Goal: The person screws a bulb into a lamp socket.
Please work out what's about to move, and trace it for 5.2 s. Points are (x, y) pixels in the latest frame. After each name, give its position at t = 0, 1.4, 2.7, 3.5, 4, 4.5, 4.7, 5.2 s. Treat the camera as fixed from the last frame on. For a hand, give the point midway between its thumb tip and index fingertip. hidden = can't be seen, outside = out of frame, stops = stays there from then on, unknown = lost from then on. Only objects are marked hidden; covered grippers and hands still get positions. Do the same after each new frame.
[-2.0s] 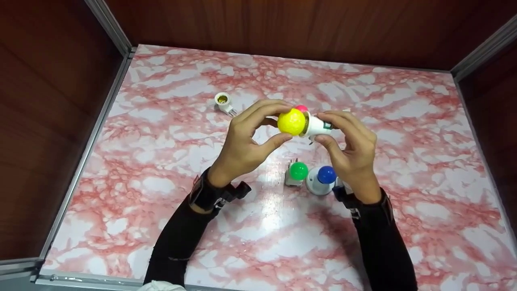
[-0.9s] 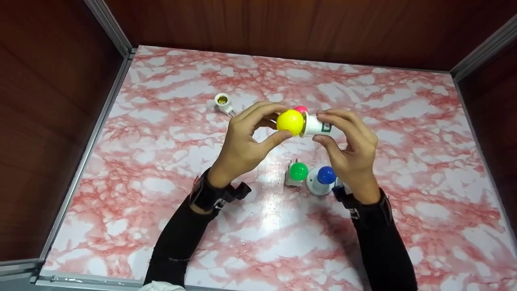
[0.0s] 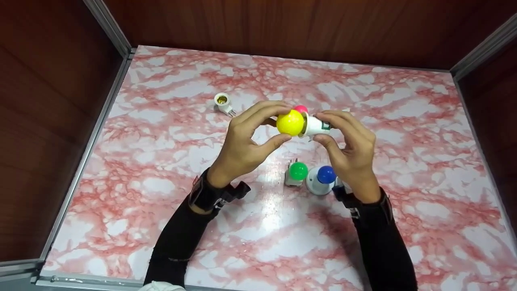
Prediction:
yellow bulb: (290, 123) (289, 123) (288, 123) (276, 137) (264, 151) (259, 168) (261, 169) (266, 169)
white plug-in lamp socket: (316, 126) (313, 126) (307, 131) (282, 151) (268, 164) (259, 179) (262, 180) (265, 179)
left hand: (295, 120) (293, 120) (295, 119) (282, 136) (269, 150) (264, 167) stops
right hand: (319, 123) (317, 123) (313, 129) (289, 145) (271, 159) (262, 173) (266, 171) (271, 169)

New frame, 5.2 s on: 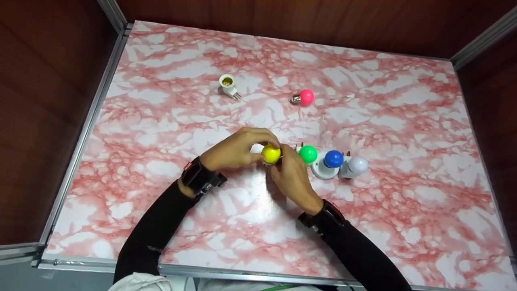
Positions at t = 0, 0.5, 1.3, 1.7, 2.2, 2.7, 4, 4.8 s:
pink bulb: (305, 98) (305, 98) (305, 98) (305, 98) (305, 94) (303, 96) (354, 88) (349, 106)
white plug-in lamp socket: (229, 85) (229, 85) (229, 85) (229, 85) (228, 84) (228, 84) (252, 86) (280, 110)
left hand: (276, 151) (277, 151) (261, 98) (245, 75) (236, 78) (236, 84) (259, 85) (285, 106)
right hand: (278, 153) (282, 156) (315, 105) (315, 87) (308, 94) (305, 95) (356, 84) (352, 105)

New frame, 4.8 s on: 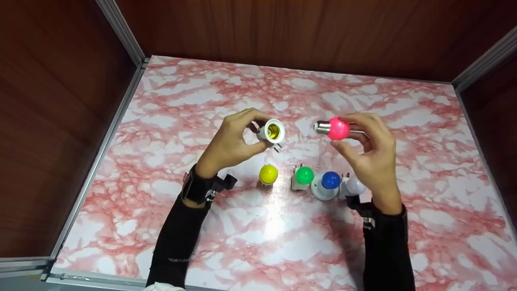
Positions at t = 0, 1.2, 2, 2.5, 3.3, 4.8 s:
pink bulb: (337, 129) (308, 141) (308, 138) (307, 136) (307, 137) (309, 142)
white plug-in lamp socket: (272, 133) (283, 140) stops
left hand: (277, 129) (292, 139) stops
right hand: (340, 127) (309, 141) (310, 136) (311, 137) (313, 137) (313, 141)

